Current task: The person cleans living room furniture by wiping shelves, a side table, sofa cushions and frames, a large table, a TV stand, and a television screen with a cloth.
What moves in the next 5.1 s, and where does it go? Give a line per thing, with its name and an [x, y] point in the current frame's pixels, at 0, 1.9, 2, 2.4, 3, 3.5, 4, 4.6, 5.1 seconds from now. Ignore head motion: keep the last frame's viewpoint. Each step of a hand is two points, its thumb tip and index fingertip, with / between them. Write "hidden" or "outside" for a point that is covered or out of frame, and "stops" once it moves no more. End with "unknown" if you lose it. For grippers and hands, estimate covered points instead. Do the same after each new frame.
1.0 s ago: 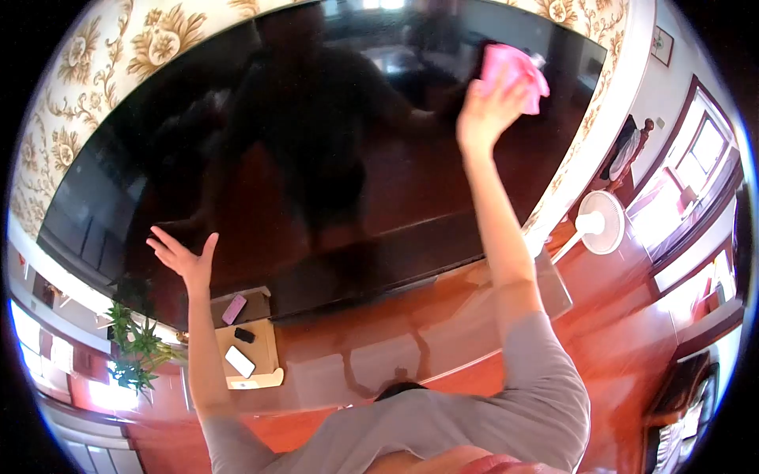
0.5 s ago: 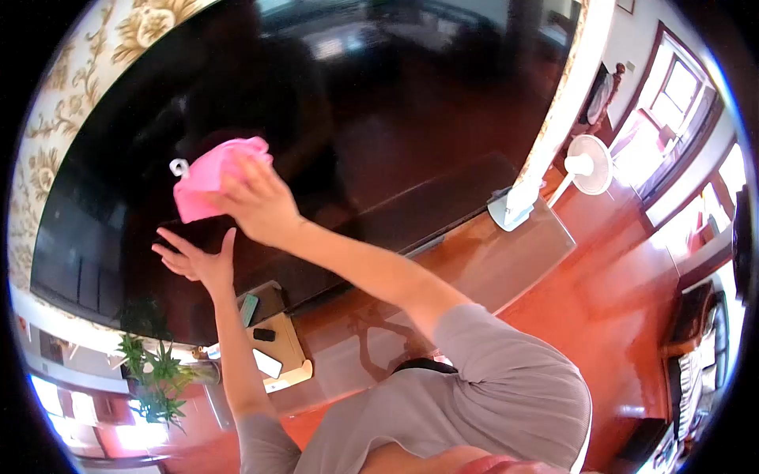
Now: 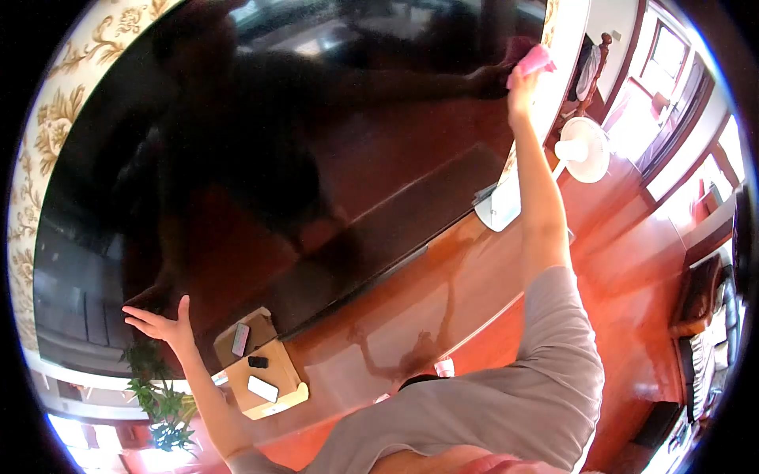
pink cleaning cloth: [533, 63] [289, 272] [314, 258] [512, 148] [354, 263] [500, 179] [414, 244] [269, 260] [342, 366]
left hand: [182, 293]/[124, 307] [181, 293]/[123, 308] [179, 293]/[122, 307] [167, 298]/[118, 313] [171, 296]/[121, 311] [166, 300]/[118, 314] [180, 294]/[127, 311] [234, 397]/[223, 381] [315, 359]/[333, 348]
right hand: [513, 66]/[530, 59] [283, 286]/[283, 276] [314, 263]/[319, 248] [495, 160]/[505, 149] [332, 274]/[344, 260] [491, 176]/[503, 175] [399, 240]/[421, 241] [242, 260]/[254, 249] [362, 362]/[358, 358]

